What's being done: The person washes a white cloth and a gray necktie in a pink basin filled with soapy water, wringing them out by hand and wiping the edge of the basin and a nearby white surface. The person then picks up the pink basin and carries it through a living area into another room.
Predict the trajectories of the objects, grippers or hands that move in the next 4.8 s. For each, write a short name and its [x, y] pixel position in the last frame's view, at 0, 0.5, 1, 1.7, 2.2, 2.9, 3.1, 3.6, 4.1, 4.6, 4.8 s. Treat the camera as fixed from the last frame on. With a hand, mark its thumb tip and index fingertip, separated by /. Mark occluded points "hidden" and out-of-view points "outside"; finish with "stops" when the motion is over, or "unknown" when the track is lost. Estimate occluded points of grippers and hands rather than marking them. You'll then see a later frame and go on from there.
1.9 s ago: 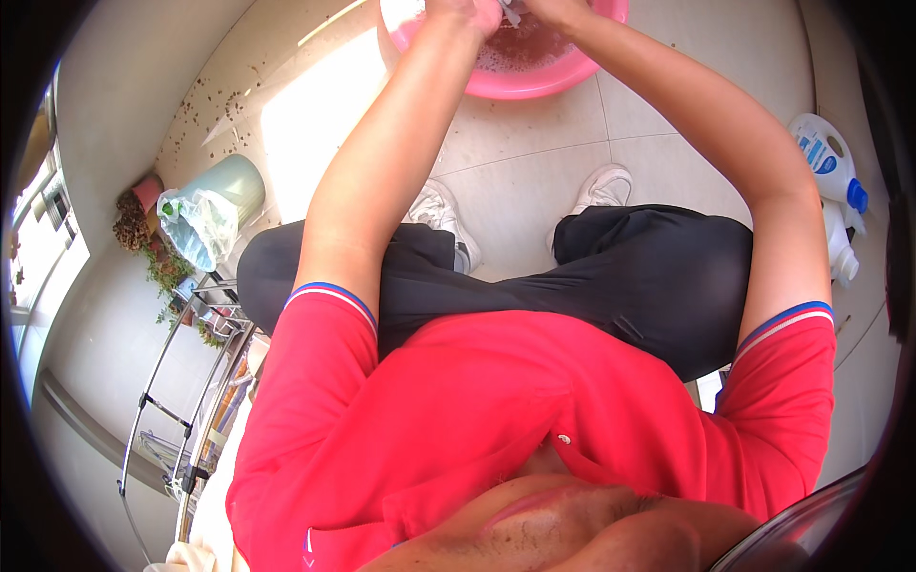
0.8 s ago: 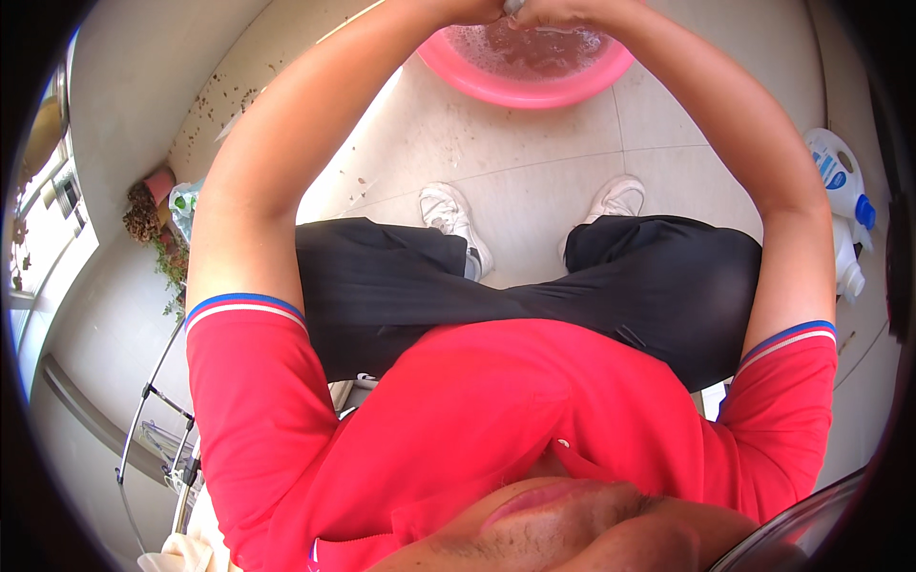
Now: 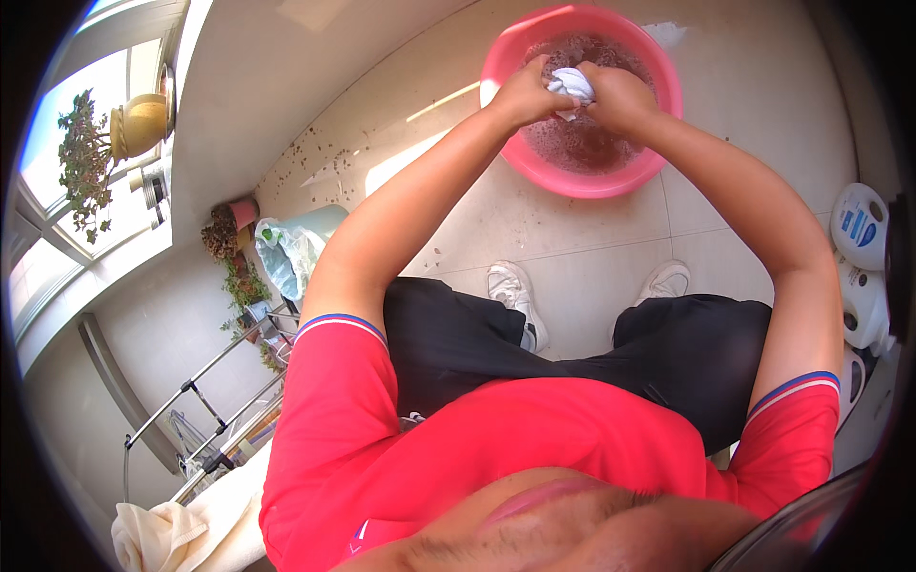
white cloth: [570, 86] [584, 153] [557, 133] [581, 119] [563, 79] [554, 160] [552, 146] [567, 68] [548, 73] [635, 57] [677, 28]
left hand: [573, 103]/[553, 69] [559, 128]/[582, 116] [536, 131]/[551, 120] [575, 136]/[570, 120] [551, 99]/[523, 29] [530, 148]/[537, 139] [534, 151]/[541, 144] [558, 85]/[546, 57] [542, 32]/[533, 51] [598, 37]/[564, 43] outside
right hand: [591, 103]/[581, 76] [554, 164]/[554, 166] [550, 156]/[561, 155] [590, 130]/[579, 117] [586, 99]/[577, 83] [547, 192]/[563, 191] [557, 167]/[560, 158] [572, 103]/[568, 86] [560, 77]/[580, 110] [682, 46]/[662, 37] [693, 3]/outside

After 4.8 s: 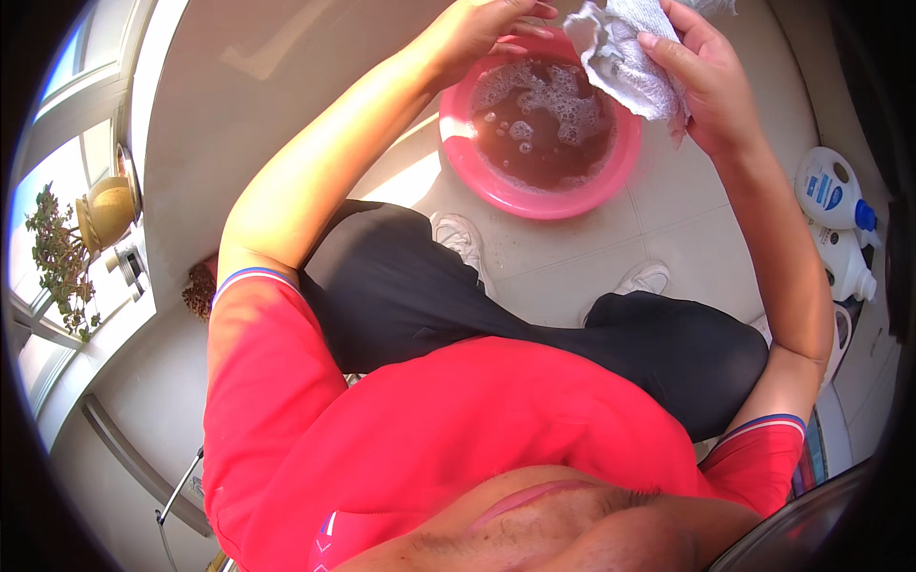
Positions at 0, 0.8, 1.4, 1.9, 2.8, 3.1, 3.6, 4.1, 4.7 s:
white cloth: [630, 60] [359, 71] [238, 45] [425, 7] [378, 20] [360, 26] [460, 83] [522, 40] [304, 29]
left hand: outside/[550, 4] [316, 32]/[356, 18] [317, 13]/[320, 1] [373, 9]/outside outside [328, 7]/outside [447, 65]/[452, 27] [405, 26]/outside [242, 6]/outside
right hand: [646, 34]/[623, 11] [444, 115]/[435, 71] [496, 77]/[496, 66] [527, 61]/[531, 68] [491, 70]/[497, 78] [516, 63]/[523, 67] [459, 85]/[440, 67] outside [545, 20]/[538, 17]

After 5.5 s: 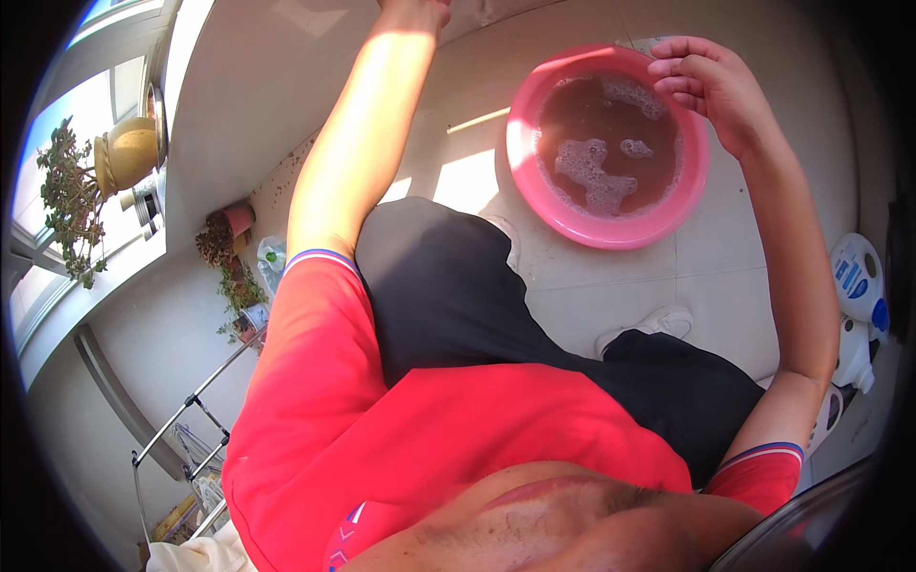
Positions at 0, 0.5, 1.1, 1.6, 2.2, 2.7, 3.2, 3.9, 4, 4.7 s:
white cloth: [308, 37] [276, 62] [532, 19] [578, 14] hidden hidden hidden outside outside [582, 51]
left hand: outside [264, 67]/[255, 46] outside [491, 13]/[542, 3] outside outside outside outside outside outside/[526, 8]
right hand: [677, 59]/[660, 54] [658, 52]/[642, 51] [635, 43]/[627, 40] [619, 20]/[611, 2] [573, 52]/[574, 31] [599, 88]/[594, 88] [655, 89]/[647, 88] [666, 101]/[662, 106] [656, 99]/[653, 102] [675, 27]/[658, 18]

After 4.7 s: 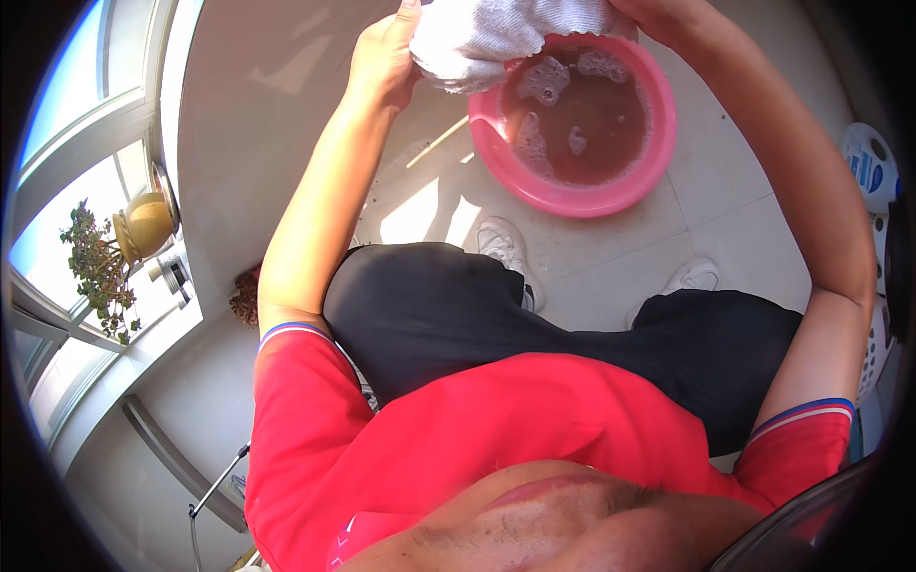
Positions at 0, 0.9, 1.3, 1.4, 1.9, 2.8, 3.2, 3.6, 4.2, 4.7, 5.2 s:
white cloth: [487, 31] [495, 36] outside outside outside [231, 77] [366, 39] [271, 139] [371, 77] [466, 38] outside
left hand: outside/[436, 15] outside outside outside [324, 22]/outside [252, 57]/[234, 69] [393, 51]/[383, 39] [238, 139]/[229, 146] [310, 11]/[299, 8] [429, 28]/[443, 7] [497, 2]/outside
right hand: outside outside outside outside [515, 34]/[516, 20] [572, 49]/[569, 46] [589, 43]/[585, 35] [601, 34]/[593, 27] [591, 64]/[587, 55] [575, 29]/[571, 24] outside

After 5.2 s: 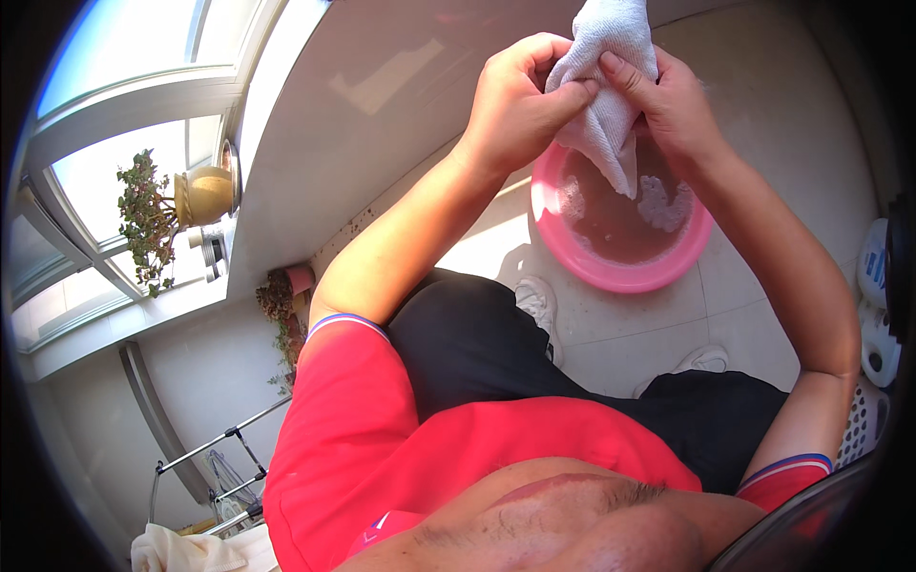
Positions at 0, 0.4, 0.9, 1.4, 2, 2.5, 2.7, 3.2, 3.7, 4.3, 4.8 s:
white cloth: [605, 89] [600, 76] [355, 77] hidden hidden [393, 69] [391, 72] [387, 78] [452, 131] [537, 119] [596, 117]
left hand: [584, 92]/[585, 67] [608, 97]/[597, 57] [361, 61]/[345, 50] [441, 79]/[438, 68] [419, 53]/[406, 37] [383, 52]/[367, 45] [445, 76]/[435, 70] [370, 51]/[352, 50] [449, 111]/[436, 104] [531, 88]/[544, 92] [580, 109]/[584, 111]
right hand: [606, 59]/[594, 55] [622, 69]/[600, 67] [633, 101]/[632, 57] [620, 127]/[615, 106] [626, 117]/[621, 106] [658, 101]/[651, 95] [638, 104]/[631, 99] [643, 93]/[636, 91] [657, 104]/[652, 105] [616, 101]/[621, 95] [619, 121]/[629, 114]

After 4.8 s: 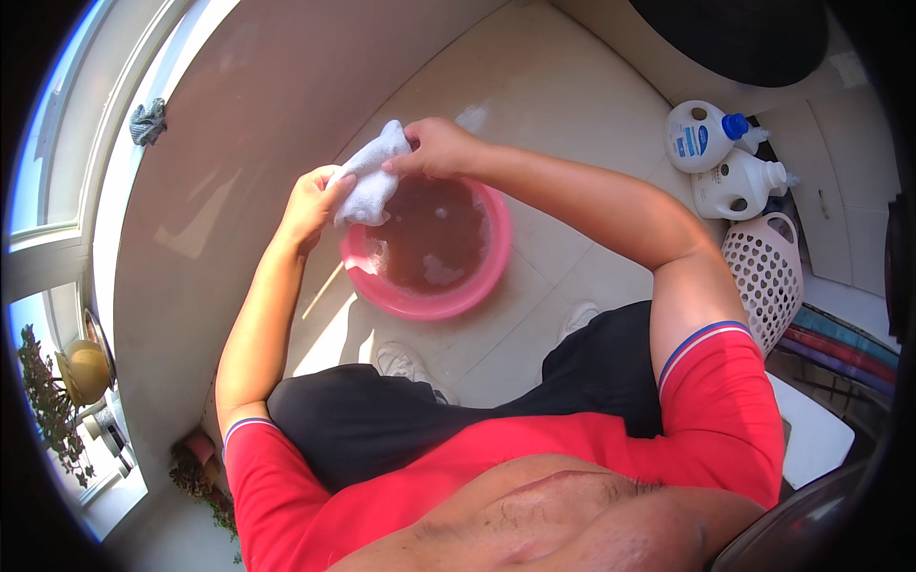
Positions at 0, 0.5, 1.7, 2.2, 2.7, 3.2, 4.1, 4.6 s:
white cloth: [369, 179] [384, 195] [380, 195] [372, 202] hidden hidden [400, 203] [397, 126]
left hand: [353, 178]/[358, 179] [379, 176]/[375, 183] [375, 178]/[371, 185] [355, 178]/[358, 187] [352, 174]/[354, 183] [347, 176]/[353, 177] [360, 211]/[375, 192] [119, 122]/[97, 112]
right hand: [388, 172]/[397, 163] [720, 342]/[586, 360] outside outside [578, 547]/[409, 543] [442, 268]/[419, 216] [450, 52]/[438, 5] [385, 75]/[383, 73]

